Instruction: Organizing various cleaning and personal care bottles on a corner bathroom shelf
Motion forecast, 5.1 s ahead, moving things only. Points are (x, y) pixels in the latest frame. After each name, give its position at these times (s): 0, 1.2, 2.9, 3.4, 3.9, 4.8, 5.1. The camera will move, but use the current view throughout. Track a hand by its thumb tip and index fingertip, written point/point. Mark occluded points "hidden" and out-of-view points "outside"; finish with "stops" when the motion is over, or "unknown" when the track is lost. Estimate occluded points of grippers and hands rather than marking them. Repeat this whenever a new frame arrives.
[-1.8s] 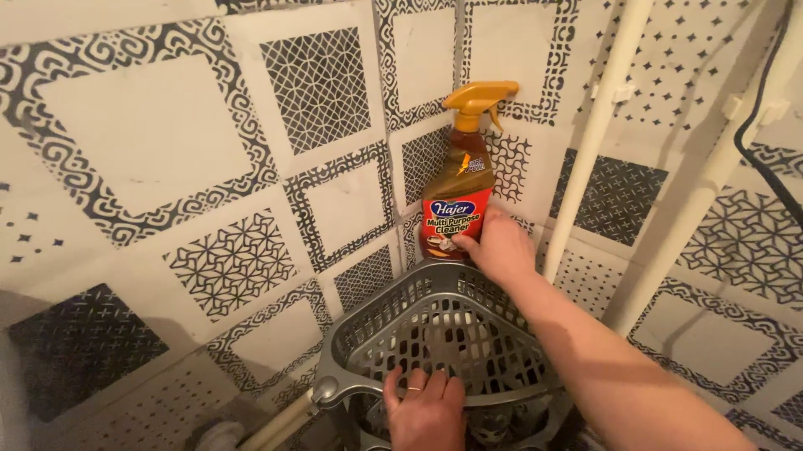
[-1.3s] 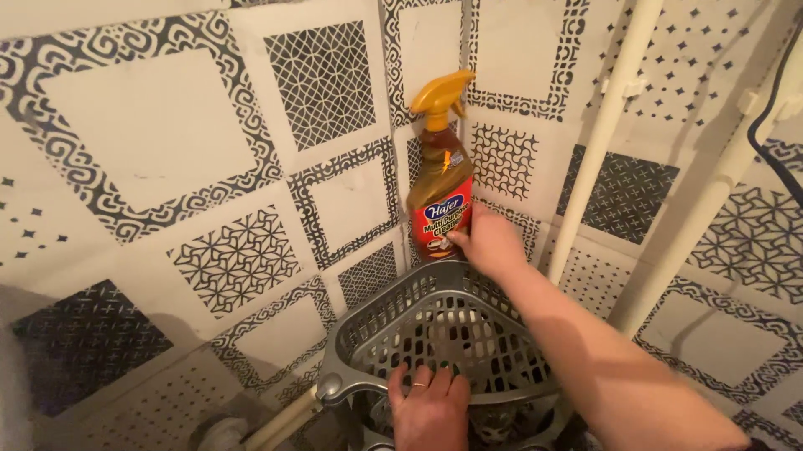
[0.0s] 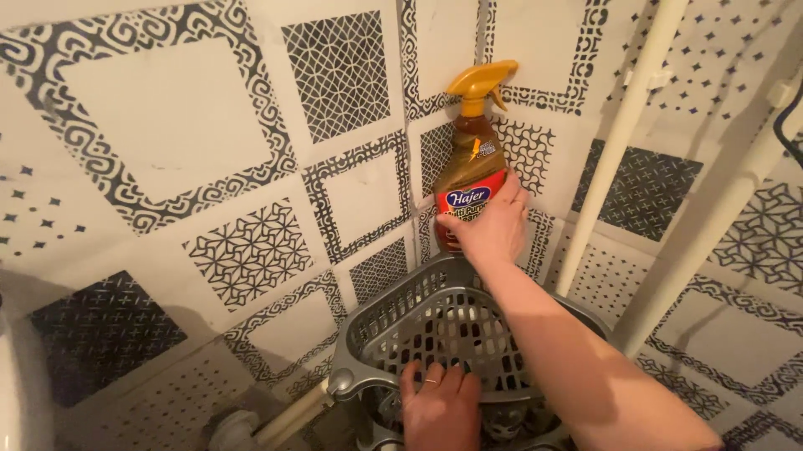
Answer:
white Fresh vinegar spray bottle: hidden hidden hidden hidden hidden (544, 322) (559, 208)
left hand: (474, 390)/(472, 388) (461, 374)/(451, 385) (465, 390)/(462, 395) (491, 406)/(479, 421) (526, 427)/(515, 431) (509, 378)/(466, 323) (486, 378)/(472, 354)
right hand: (436, 216)/(515, 174) (514, 447)/(530, 389) unknown

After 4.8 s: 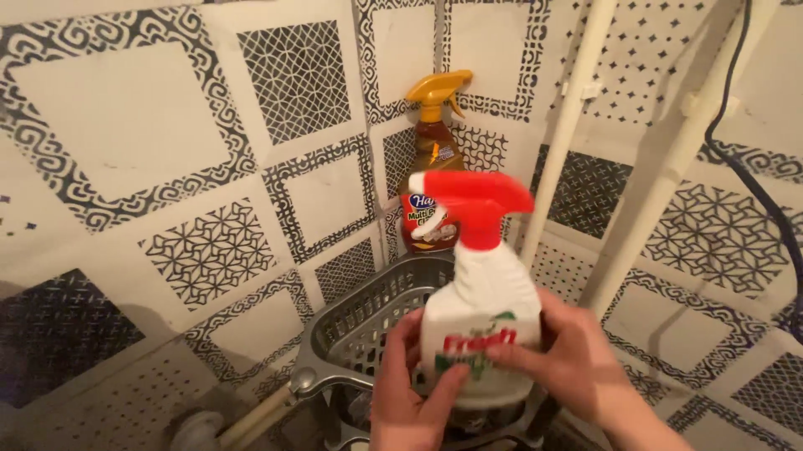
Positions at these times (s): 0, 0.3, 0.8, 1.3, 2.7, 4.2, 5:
white Fresh vinegar spray bottle: (479, 307) (505, 206) (484, 207) (482, 204) (490, 200) stops
left hand: (461, 366)/(423, 316) (444, 369)/(431, 346) (444, 383)/(435, 376) (448, 387)/(437, 381) (451, 390)/(438, 389) (436, 434)/(432, 380) (391, 312)/(345, 269)
right hand: (491, 352)/(500, 298) (493, 243)/(526, 219) (488, 240)/(519, 221) (488, 249)/(521, 200) (502, 261)/(504, 229) outside (491, 361)/(490, 326)

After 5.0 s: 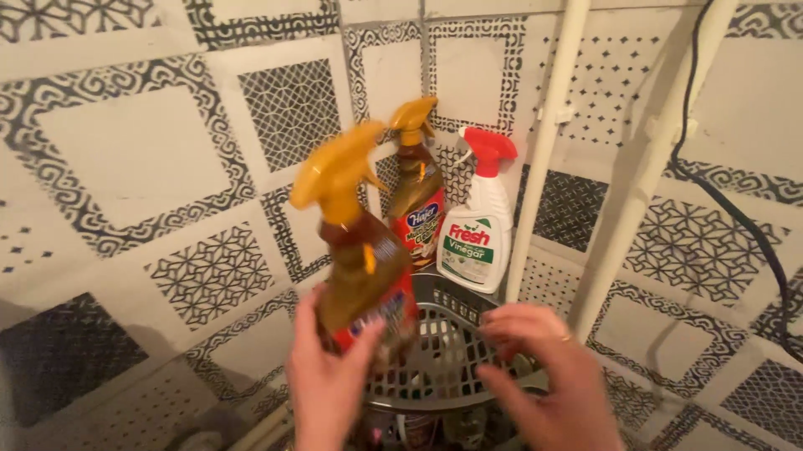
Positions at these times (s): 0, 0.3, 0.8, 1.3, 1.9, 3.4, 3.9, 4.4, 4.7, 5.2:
brown Hajer spray bottle with yellow trigger: (364, 269) (363, 224) (372, 216) stops
yellow Yetis bottle with red cap: hidden hidden hidden hidden hidden hidden hidden (406, 417) (477, 315) (432, 265)
left hand: (383, 323)/(339, 284) (374, 264)/(335, 235) (382, 259)/(337, 226) (376, 273)/(337, 238) (376, 281)/(347, 275) unknown
right hand: (478, 367)/(476, 334) (468, 363)/(466, 348) (461, 365)/(459, 349) (458, 369)/(452, 350) (450, 374)/(446, 356) outside outside outside/(398, 385) (464, 365)/(475, 312) (430, 292)/(450, 244)

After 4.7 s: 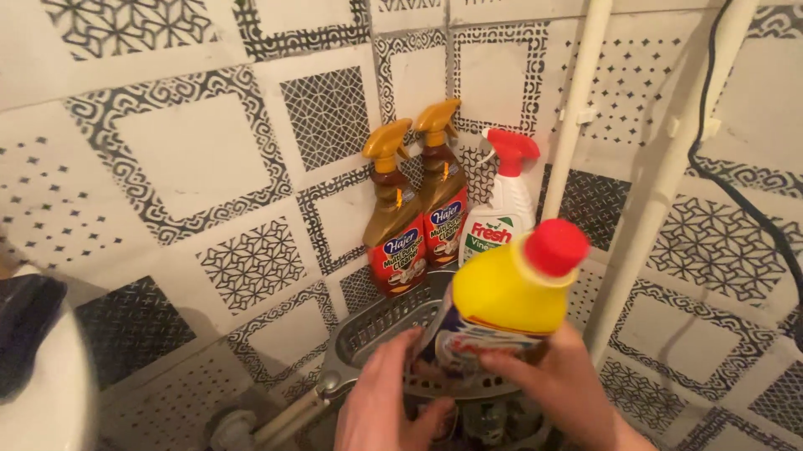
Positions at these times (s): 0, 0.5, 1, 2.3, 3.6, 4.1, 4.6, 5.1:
yellow Yetis bottle with red cap: (496, 313) (440, 258) (443, 251) (447, 244) stops
pink ABC bottle with gold cap: hidden hidden hidden hidden hidden hidden (369, 447) (451, 357)
left hand: (443, 407)/(419, 332) (432, 384)/(421, 357) (432, 394)/(420, 375) (428, 387)/(420, 369) unknown
right hand: (482, 362)/(494, 311) (450, 292)/(470, 246) (458, 283)/(475, 242) (471, 298)/(482, 237) (449, 447)/(447, 442) outside unknown

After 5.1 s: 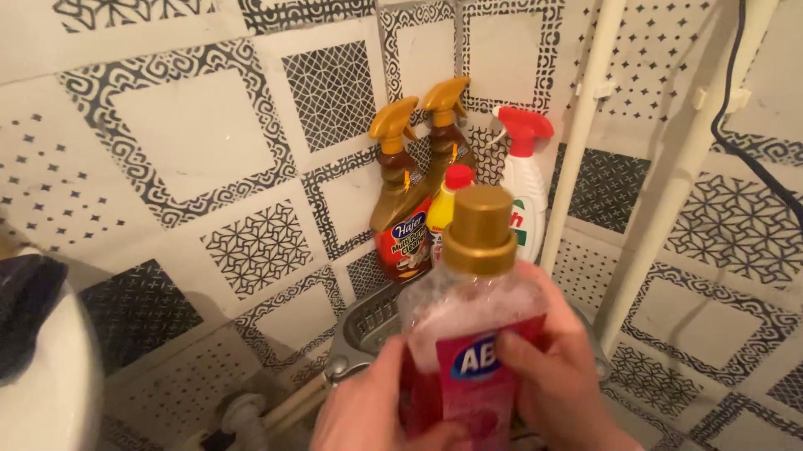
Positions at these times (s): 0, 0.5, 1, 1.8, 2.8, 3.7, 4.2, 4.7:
pink ABC bottle with gold cap: (469, 345) (423, 270) (399, 281) (397, 272) (400, 269) (400, 271) (406, 270) (406, 268)
left hand: (464, 430)/(420, 355) (420, 315)/(392, 288) (409, 321)/(380, 307) (411, 312)/(378, 298) (407, 322)/(380, 314) (410, 322)/(369, 305) (405, 319)/(366, 289) (412, 299)/(382, 275)
right hand: (502, 341)/(493, 268) (450, 309)/(464, 253) (430, 345)/(426, 288) (436, 353)/(429, 306) (439, 444)/(434, 443) unknown

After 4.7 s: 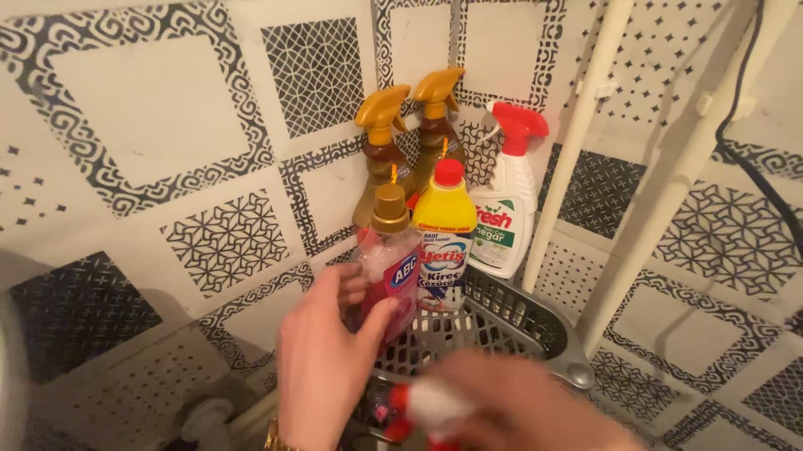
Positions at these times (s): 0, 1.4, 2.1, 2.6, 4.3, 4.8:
clear spray bottle with white trigger: (437, 423) (491, 284) stops
left hand: (394, 302)/(362, 275) (491, 361)/(468, 342) (502, 363)/(484, 343) (490, 364)/(476, 341) (470, 386)/(455, 366) (521, 417)/(510, 367)
right hand: (432, 397)/(410, 403) (500, 280)/(530, 215) (487, 305)/(508, 255) (490, 309)/(509, 247) unknown

